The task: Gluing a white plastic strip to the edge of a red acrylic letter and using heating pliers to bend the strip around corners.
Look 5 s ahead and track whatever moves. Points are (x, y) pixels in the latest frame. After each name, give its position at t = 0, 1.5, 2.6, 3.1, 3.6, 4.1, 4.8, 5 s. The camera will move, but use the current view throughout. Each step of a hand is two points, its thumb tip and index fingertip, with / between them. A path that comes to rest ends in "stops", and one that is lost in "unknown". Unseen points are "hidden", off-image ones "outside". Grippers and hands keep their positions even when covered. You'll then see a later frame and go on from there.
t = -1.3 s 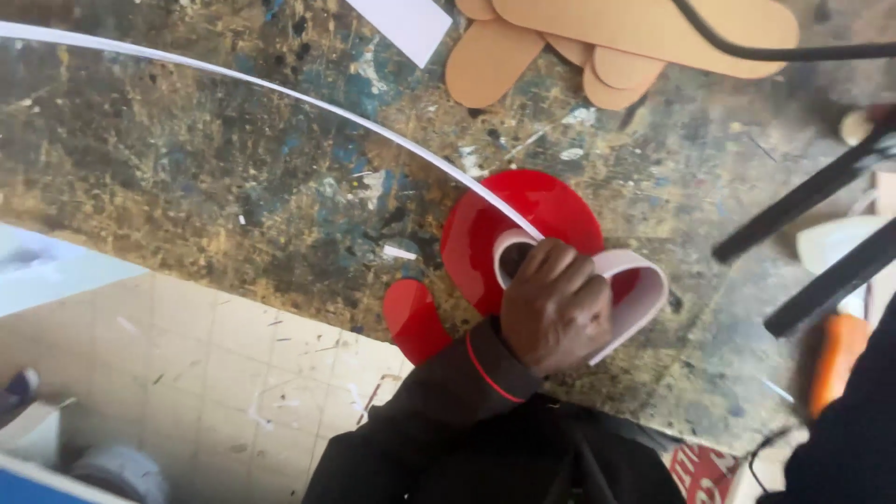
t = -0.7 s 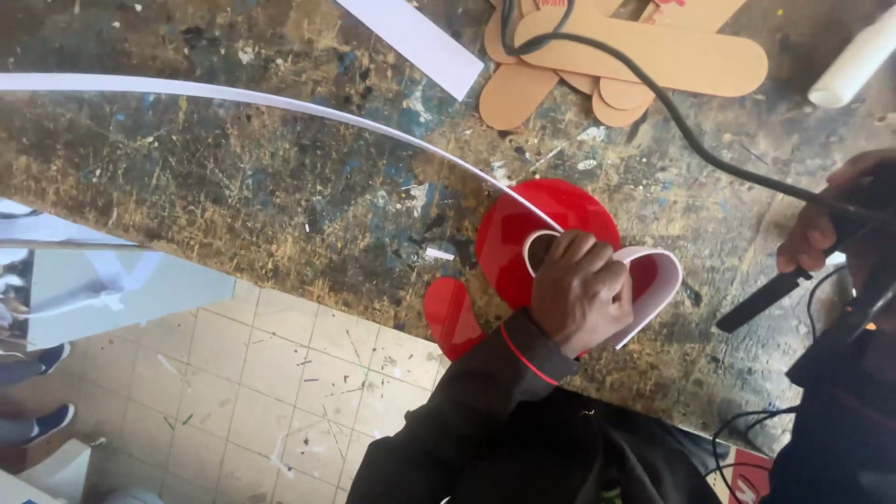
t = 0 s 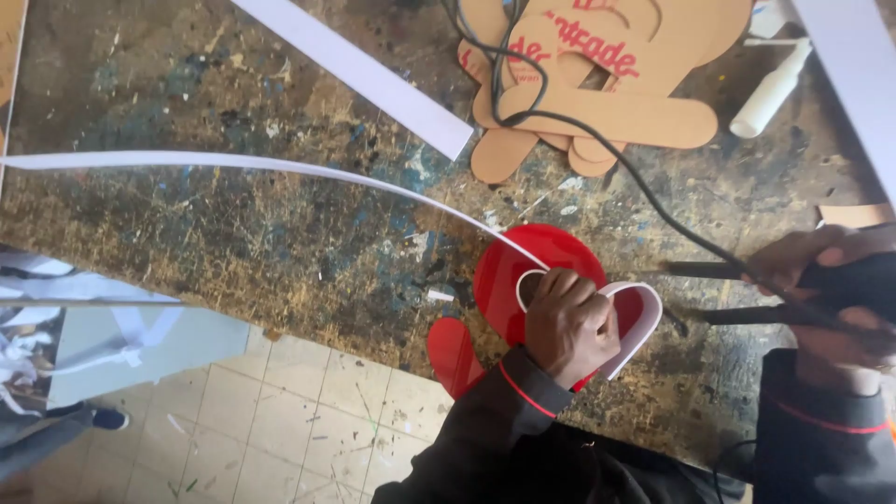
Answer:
black heating pliers: (812, 291) outside (701, 244) outside (852, 191) (700, 291) (688, 296) (696, 297)
long curved white plastic strip: (343, 175) (399, 174) (365, 185) (374, 193) (368, 180) (381, 178) stops
left hand: (603, 298)/(594, 321) (616, 290)/(598, 322) (611, 303)/(600, 331) (626, 299)/(597, 334) (620, 296)/(604, 318) (601, 294)/(599, 313) (607, 305)/(599, 315) (609, 307)/(601, 315)
right hand: (852, 315)/(832, 263) (790, 198)/(752, 240) (679, 209)/(669, 211) outside (809, 182)/(846, 156) (720, 314)/(719, 264) (689, 285)/(680, 274) (709, 300)/(673, 278)

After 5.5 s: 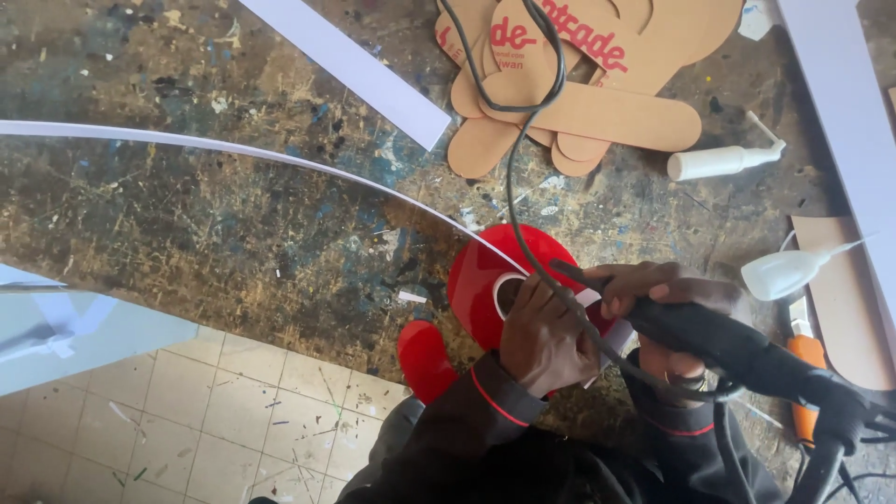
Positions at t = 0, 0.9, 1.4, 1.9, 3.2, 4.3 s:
black heating pliers: (679, 325) (644, 315) (648, 309) (650, 324) (646, 303) (641, 299)
long curved white plastic strip: (329, 169) (327, 172) (343, 171) (323, 167) (302, 181) (314, 180)
right hand: (693, 369)/(661, 297) (679, 362)/(649, 294) (679, 366)/(648, 288) (671, 366)/(642, 289) (635, 334)/(624, 261) (630, 337)/(617, 260)

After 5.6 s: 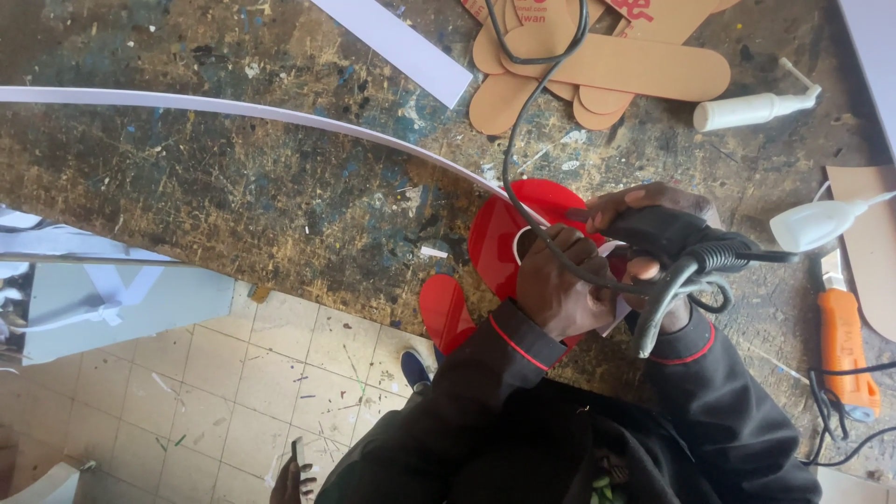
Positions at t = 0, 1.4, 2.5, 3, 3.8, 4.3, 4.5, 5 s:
black heating pliers: (655, 234) (690, 217) (657, 229) (661, 231) (673, 204) (843, 48) (857, 58) (785, 118)
long curved white plastic strip: (343, 129) (355, 135) (325, 125) (341, 131) (353, 133) (375, 154) (382, 139) (406, 167)
red acrylic letter: (510, 272) (510, 272) (510, 272) (510, 272) (510, 272) (510, 272) (510, 272) (540, 326)
left hand: (599, 273)/(595, 277) (592, 268)/(598, 271) (590, 273)/(595, 275) (598, 270)/(599, 278) (625, 273)/(606, 284) (598, 277)/(587, 302) (588, 259)/(587, 268) (603, 263)/(604, 255)
right hand: (646, 273)/(628, 194) (683, 268)/(677, 183) (647, 270)/(635, 192) (650, 271)/(641, 190) (676, 260)/(648, 181) outside outside (649, 291)/(654, 249)

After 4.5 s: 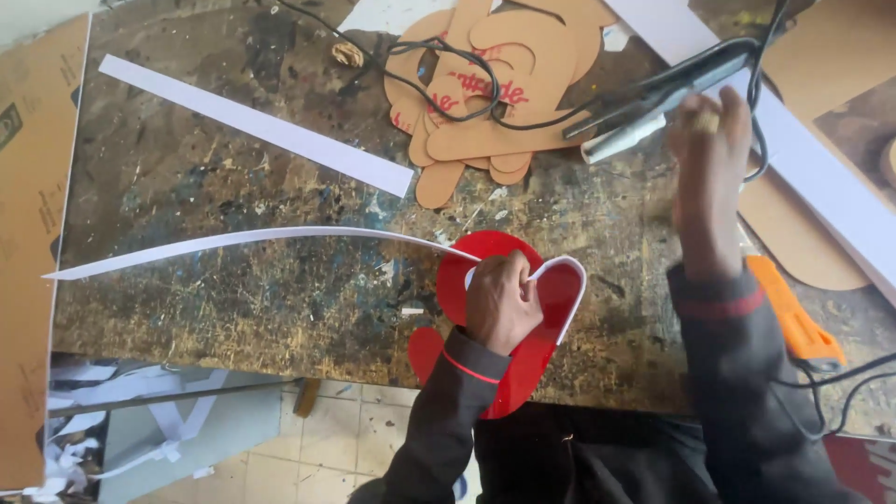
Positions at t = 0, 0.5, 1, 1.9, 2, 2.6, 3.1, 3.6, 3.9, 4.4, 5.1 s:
black heating pliers: (672, 87) (647, 139) stops
long curved white plastic strip: (336, 231) (361, 247) (368, 234) (365, 237) (368, 226) (377, 221) (379, 234) (367, 235) (381, 246) (390, 249) (385, 238)
red acrylic letter: (521, 347) (525, 365) (538, 373) (570, 328) stops
left hand: (524, 283)/(518, 289) (541, 284)/(538, 277) (540, 272)/(539, 267) (504, 278)/(519, 266) (511, 274)/(519, 264) (525, 274)/(523, 269) (526, 266)/(520, 269) (532, 257)/(527, 257) (533, 242)/(529, 250) (532, 239)/(529, 245) (540, 250)/(537, 250)
right hand: (681, 125)/(702, 119) (582, 297)/(579, 263) (583, 299)/(578, 261) (584, 293)/(577, 271) (583, 294)/(575, 271) (579, 286)/(568, 270) (578, 284)/(569, 270) (581, 255)/(572, 246) (592, 251)/(580, 243) (606, 270)/(581, 247) (586, 238)/(576, 229)

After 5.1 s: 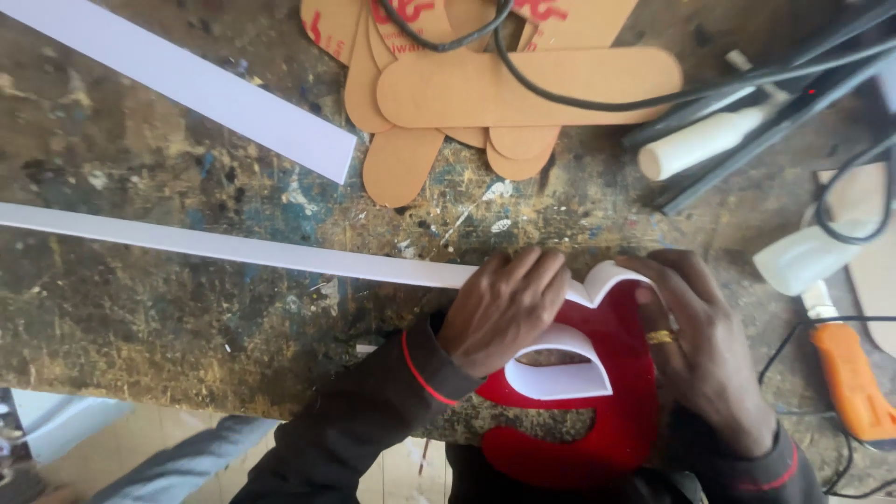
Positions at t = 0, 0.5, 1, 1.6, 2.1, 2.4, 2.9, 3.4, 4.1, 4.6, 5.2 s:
long curved white plastic strip: (322, 260) (283, 261) (237, 267) (248, 272) (251, 268) (249, 269) (248, 268) (247, 269) (248, 273) stops
translucent glue bottle with needle tip: (804, 258) (791, 267) (820, 280) (766, 430) (671, 365) (672, 373) (665, 374) (651, 380) (657, 379) (819, 294) (767, 282)
left hand: (557, 273)/(553, 276) (533, 263)/(549, 262) (539, 262)/(549, 259) (536, 264)/(548, 263) (535, 263)/(552, 261) (535, 263)/(552, 260) (536, 262)/(551, 262) (538, 263)/(551, 262) (534, 263)/(552, 262) (541, 267)/(555, 265) (541, 267)/(552, 270)
right hand: (642, 294)/(621, 262) (748, 277)/(818, 246) (775, 283)/(826, 259) (736, 436)/(767, 397) (654, 371)/(685, 353) (654, 376)/(686, 352) (642, 376)/(678, 351) (625, 377)/(665, 359) (636, 375)/(674, 358) (804, 301)/(881, 299) (735, 291)/(801, 266)

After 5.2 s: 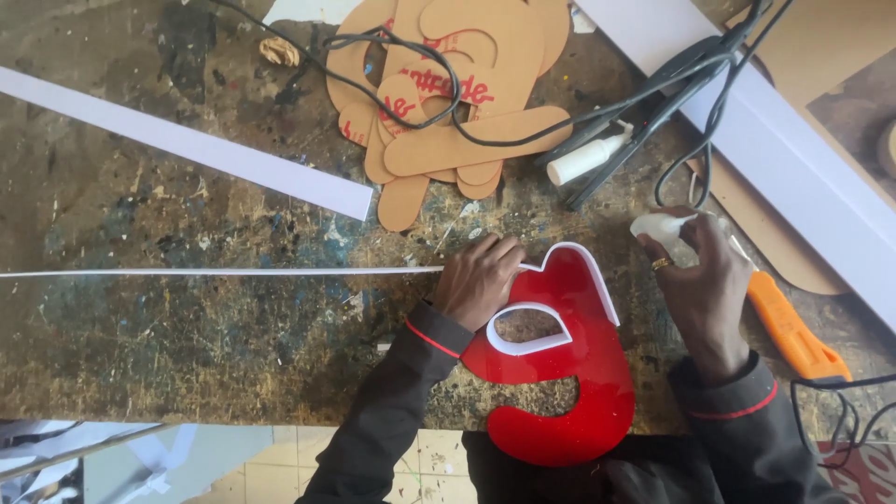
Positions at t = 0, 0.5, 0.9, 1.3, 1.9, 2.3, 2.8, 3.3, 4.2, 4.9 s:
long curved white plastic strip: (301, 270) (303, 271) (308, 280) (328, 269) (360, 269) (360, 273) (356, 282) (351, 283) (301, 293) (305, 298)
red acrylic letter: (574, 354) (575, 354) (597, 348) (603, 353) stops
white spray bottle: (584, 160) (584, 160) (584, 160) (584, 160) (584, 160) (584, 160) (584, 160) (584, 160) (548, 188) (660, 350)
left hand: (509, 259)/(516, 258) (510, 260)/(514, 258) (522, 264)/(522, 261) (529, 267)/(532, 260) (526, 240)/(524, 248) (526, 242)/(524, 248) (528, 251)/(523, 254) (531, 252)/(524, 264) (526, 270)/(529, 258) (523, 259)/(527, 259)
right hand: (643, 244)/(672, 212) (586, 348)/(614, 307) (636, 318)/(621, 271) (580, 271)/(603, 257) (574, 298)/(604, 259) (575, 299)/(604, 259) (574, 299)/(610, 269) (567, 286)/(603, 267) (535, 207)/(545, 172) (669, 373)/(634, 333)

